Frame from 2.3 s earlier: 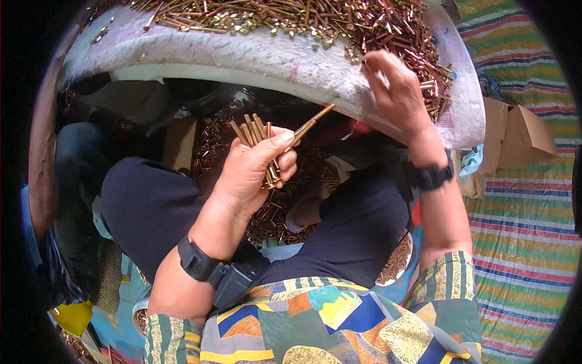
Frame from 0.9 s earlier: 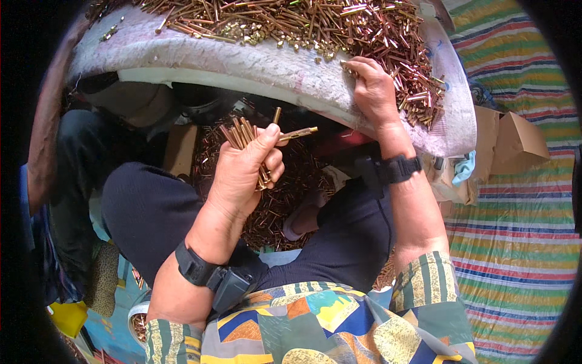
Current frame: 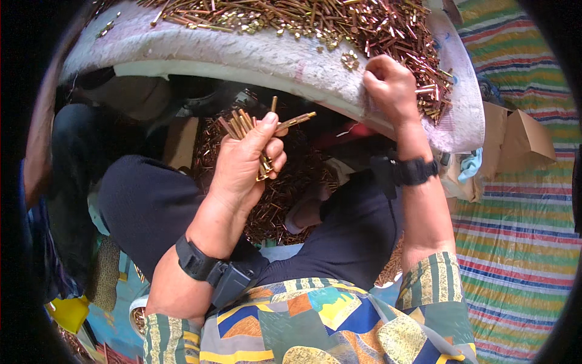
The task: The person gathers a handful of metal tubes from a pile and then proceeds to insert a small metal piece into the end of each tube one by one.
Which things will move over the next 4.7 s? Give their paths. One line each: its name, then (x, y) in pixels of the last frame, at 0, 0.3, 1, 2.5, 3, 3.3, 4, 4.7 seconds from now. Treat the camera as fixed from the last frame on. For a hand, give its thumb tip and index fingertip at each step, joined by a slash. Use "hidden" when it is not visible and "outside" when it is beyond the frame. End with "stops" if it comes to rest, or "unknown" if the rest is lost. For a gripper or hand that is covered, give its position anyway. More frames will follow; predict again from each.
bunch of brass rods: (243, 128) (241, 126) (235, 127) (246, 137) (240, 137) (236, 136) (247, 143) (259, 155)
brass rod: (296, 121) (295, 117) (293, 120) (302, 143) (299, 139) (298, 138) (300, 153) hidden
left hand: (270, 114)/(280, 133) (269, 109)/(282, 130) (267, 112)/(278, 134) (279, 129)/(280, 147) (274, 127)/(278, 147) (271, 125)/(275, 146) (284, 142)/(285, 153) (293, 156)/(296, 161)
right hand: (365, 72)/(364, 68) (330, 112)/(323, 103) (317, 117)/(316, 110) (328, 130)/(327, 147) (317, 141)/(319, 144) (312, 149)/(316, 152) (320, 143)/(325, 167) (328, 133)/(328, 147)

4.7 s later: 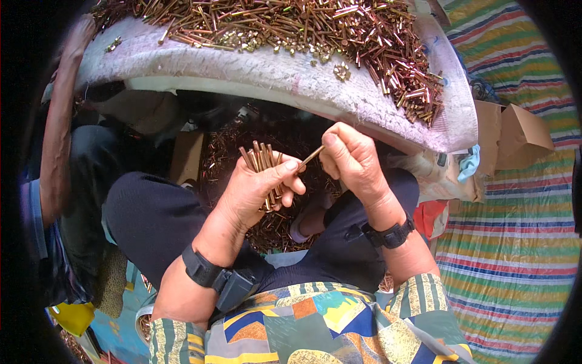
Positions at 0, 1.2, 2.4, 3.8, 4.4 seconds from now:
bunch of brass rods: (262, 161) (251, 146) (253, 146) stops
brass rod: (312, 156) (297, 126) (301, 144) (310, 137) (313, 146)
left hand: (293, 161)/(296, 166) (280, 142)/(284, 148) (288, 146)/(289, 148) (287, 145)/(288, 147) (292, 151)/(292, 152)
right hand: (324, 138)/(325, 152) (377, 67)/(379, 66) (316, 127)/(318, 143) (335, 125)/(331, 120) (330, 124)/(339, 145)

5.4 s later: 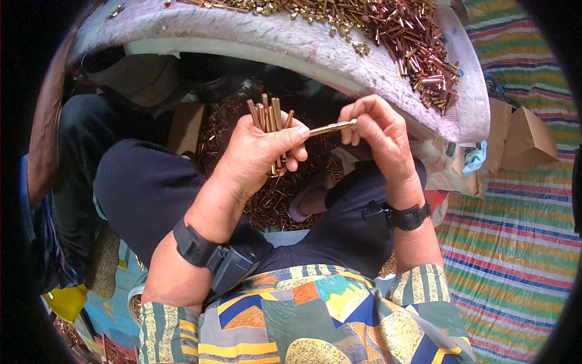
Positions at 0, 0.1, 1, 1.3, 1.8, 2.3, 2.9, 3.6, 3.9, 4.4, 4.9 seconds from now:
bunch of brass rods: (270, 117) (270, 119) (271, 118) (250, 117) (268, 125) (264, 119) (264, 113) (255, 107) (259, 107) (257, 108) (260, 112)
brass rod: hidden hidden hidden (329, 120) (325, 126) (319, 115) (322, 107) (317, 99) (321, 103) (319, 102) (321, 112)
copper sleeve tube: hidden hidden hidden hidden hidden (383, 48) (357, 84) (354, 96) (345, 92) (355, 92) (324, 110)
left hand: (308, 129)/(305, 133) (307, 130)/(304, 133) (311, 136)/(311, 131) (259, 91)/(281, 95) (303, 129)/(305, 141) (297, 120)/(298, 134) (299, 115)/(301, 126) (293, 107)/(295, 120) (298, 108)/(299, 121) (294, 109)/(295, 120) (299, 114)/(298, 123)
right hand: (355, 112)/(347, 129) (353, 118)/(348, 136) (312, 125)/(304, 129) (354, 116)/(351, 120) (397, 55)/(396, 57) (390, 57)/(394, 57) (361, 81)/(361, 64) (376, 90)/(364, 91) (371, 85)/(359, 89) (380, 82)/(367, 89) (345, 99)/(340, 106)

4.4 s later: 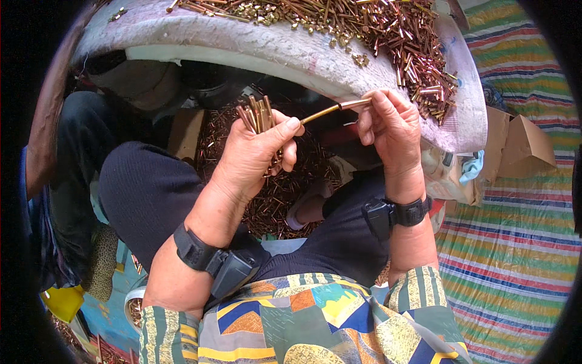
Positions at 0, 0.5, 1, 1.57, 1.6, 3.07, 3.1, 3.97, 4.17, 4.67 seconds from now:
brass rod: (320, 114) (321, 123) (315, 125) (314, 116) (315, 116) (326, 127) (326, 127) (326, 134) (326, 135) (329, 139)
copper sleeve tube: (355, 104) (325, 122) (315, 125) (312, 117) (313, 117) (324, 127) (324, 127) (326, 134) (324, 135) hidden
left hand: (295, 120)/(296, 131) (300, 125)/(299, 134) (293, 124)/(295, 137) (293, 117)/(294, 130) (292, 117)/(294, 131) (304, 123)/(302, 136) (304, 123)/(302, 137) (308, 132)/(305, 143) (307, 134)/(304, 145) unknown
right hand: (380, 94)/(366, 101) (345, 111)/(340, 117) (366, 56)/(358, 69) (372, 60)/(368, 57) (368, 71)/(363, 66) (348, 126)/(348, 122) (347, 127)/(347, 123) (352, 123)/(348, 143) (351, 125)/(345, 143) (348, 135)/(345, 149)

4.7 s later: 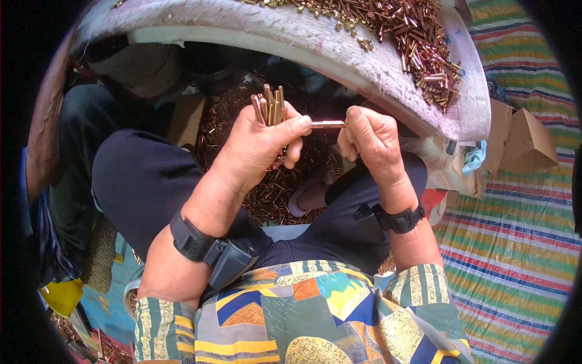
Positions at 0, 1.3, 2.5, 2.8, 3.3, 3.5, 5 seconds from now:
bunch of brass rods: hidden (280, 105) (265, 109) (259, 107) (259, 104) (256, 107) (258, 102)
brass rod: hidden (335, 110) (331, 99) (322, 95) (317, 100) (315, 107) (325, 101)
copper sleeve tube: hidden hidden (395, 64) (393, 62) (328, 95) (319, 105) (323, 102)
right hand: (347, 120)/(344, 135) (346, 104)/(344, 107) (400, 68)/(401, 52) (386, 68)/(391, 49) (353, 79)/(348, 80) (336, 90)/(333, 101) (353, 94)/(348, 90)

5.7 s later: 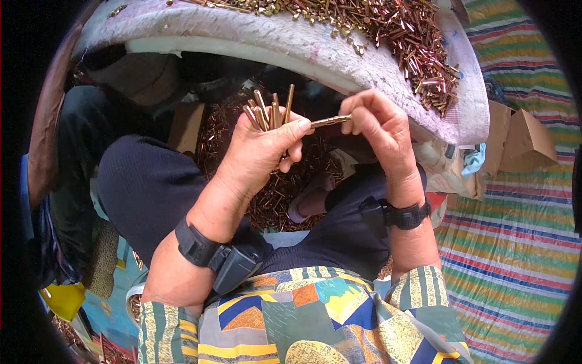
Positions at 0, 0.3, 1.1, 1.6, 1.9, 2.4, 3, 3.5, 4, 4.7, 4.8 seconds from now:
bunch of brass rods: (269, 114) (269, 117) (272, 118) (276, 132) (270, 128) (268, 126) (264, 124) (261, 122) (262, 123) (245, 114) (243, 113)
brass rod: (329, 121) (329, 125) (329, 134) hidden hidden hidden hidden hidden hidden hidden hidden
brass rod: hidden hidden hidden (332, 133) (327, 124) (324, 120) (321, 116) (327, 117) (319, 131) (313, 106) (312, 104)
copper sleeve tube: (326, 122) (326, 126) (328, 134) hidden hidden hidden hidden hidden hidden hidden hidden
copper sleeve tube: hidden hidden hidden hidden hidden hidden (412, 62) (358, 101) (322, 130) (311, 107) (310, 105)
left hand: (310, 121)/(307, 131) (308, 125)/(306, 135) (313, 130)/(311, 131) (313, 137)/(314, 152) (310, 136)/(308, 150) unknown
right hand: (354, 103)/(350, 124) (355, 109)/(352, 131) (348, 120)/(352, 144) (353, 117)/(346, 118) (415, 90)/(414, 90) (400, 67)/(406, 63) (415, 65)/(414, 62) (380, 98)/(369, 93) (341, 122)/(331, 120) (354, 48)/(359, 46) (357, 44)/(363, 42)

